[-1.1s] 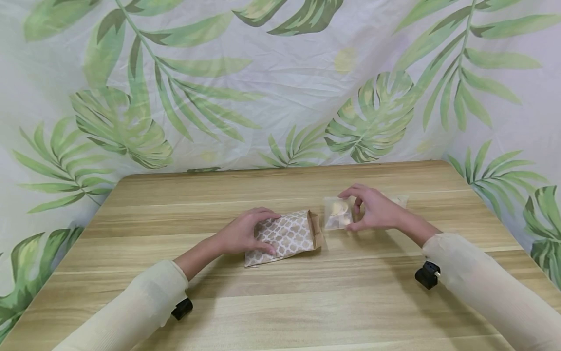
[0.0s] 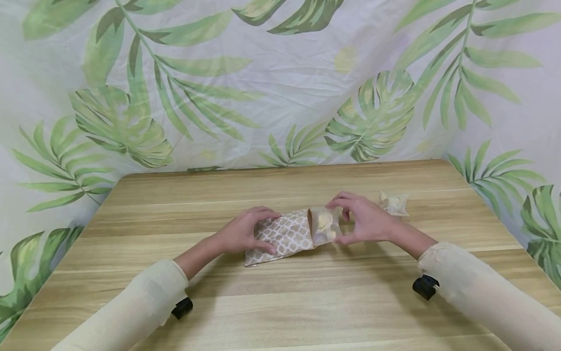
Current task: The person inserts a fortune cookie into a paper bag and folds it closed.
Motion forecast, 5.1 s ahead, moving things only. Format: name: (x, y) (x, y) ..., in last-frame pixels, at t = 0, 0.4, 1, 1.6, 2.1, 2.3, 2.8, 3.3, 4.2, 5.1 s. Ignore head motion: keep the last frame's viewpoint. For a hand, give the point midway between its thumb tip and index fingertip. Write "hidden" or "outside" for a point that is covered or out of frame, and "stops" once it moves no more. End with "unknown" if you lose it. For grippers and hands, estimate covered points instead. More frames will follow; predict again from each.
right hand: (319, 223) (317, 225) (316, 225) (313, 223) (306, 224) (308, 224) (303, 227) (309, 224) (306, 228) (302, 229)

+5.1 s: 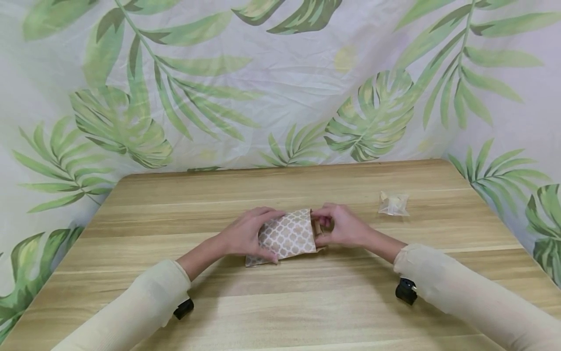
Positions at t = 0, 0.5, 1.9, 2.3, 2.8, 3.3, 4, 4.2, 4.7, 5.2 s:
fortune cookie in clear wrapper: (394, 204) (394, 204) (394, 204) (394, 204) (393, 204) (392, 206) (388, 204) (382, 206) (364, 211) (355, 216)
right hand: (302, 229) (303, 224) (368, 195) (381, 199) (384, 203) (384, 206) (380, 204) (373, 205) (356, 211) (348, 216)

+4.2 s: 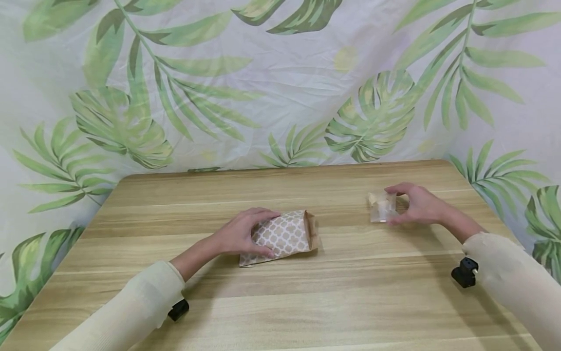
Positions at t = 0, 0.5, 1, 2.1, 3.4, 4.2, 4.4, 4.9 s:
fortune cookie in clear wrapper: (382, 207) (364, 212) (355, 216) (338, 222) (319, 231) (316, 230) stops
right hand: (374, 206) (357, 212) (348, 217) (331, 222) (313, 227) (311, 223) (310, 225) (305, 227)

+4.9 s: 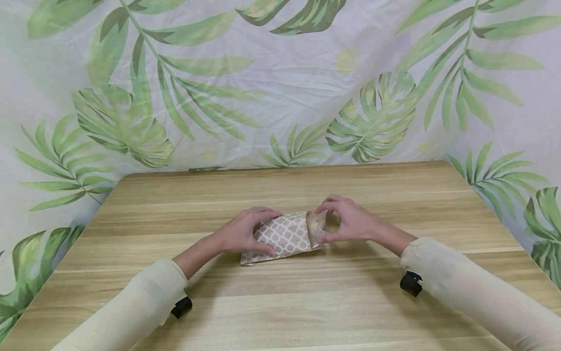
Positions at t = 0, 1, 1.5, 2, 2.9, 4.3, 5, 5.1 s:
left hand: (270, 232) (269, 232) (270, 232) (269, 232) (269, 232) (270, 225) (273, 216) (273, 215)

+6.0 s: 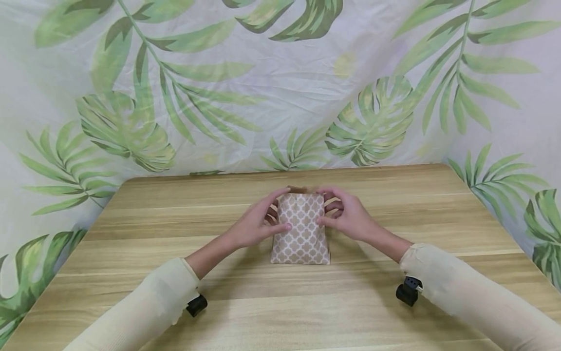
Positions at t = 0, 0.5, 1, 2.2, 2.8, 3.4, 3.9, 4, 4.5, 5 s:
brown paper bag with white lattice pattern: (301, 227) (301, 221) (301, 210) (302, 210) (303, 211) (303, 214) (302, 215) (302, 216) (303, 228) (304, 230)
left hand: (280, 207) (280, 208) (278, 203) (281, 212) (286, 198) (287, 192) (287, 192) (287, 192) (286, 195) (281, 194)
right hand: (307, 206) (308, 203) (309, 200) (306, 204) (301, 191) (301, 187) (302, 186) (302, 187) (302, 190) (308, 187)

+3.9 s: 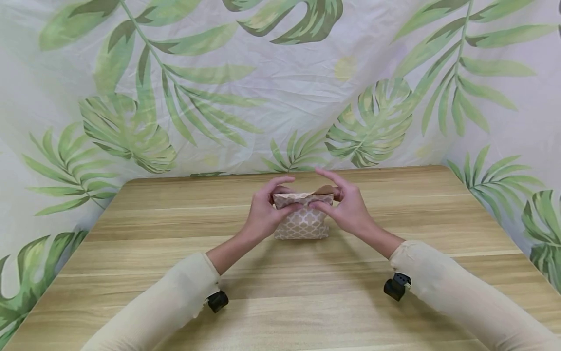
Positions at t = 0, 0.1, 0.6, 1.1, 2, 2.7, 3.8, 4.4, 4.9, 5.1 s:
brown paper bag with white lattice pattern: (302, 215) (302, 216) (303, 229) (304, 231) (305, 236) (307, 235) (305, 230) stops
left hand: (288, 193) (288, 193) (287, 196) (282, 195) (278, 203) (287, 203) (282, 202) (286, 204) (300, 201) (306, 199)
right hand: (302, 187) (302, 188) (302, 191) (309, 188) (313, 204) stops

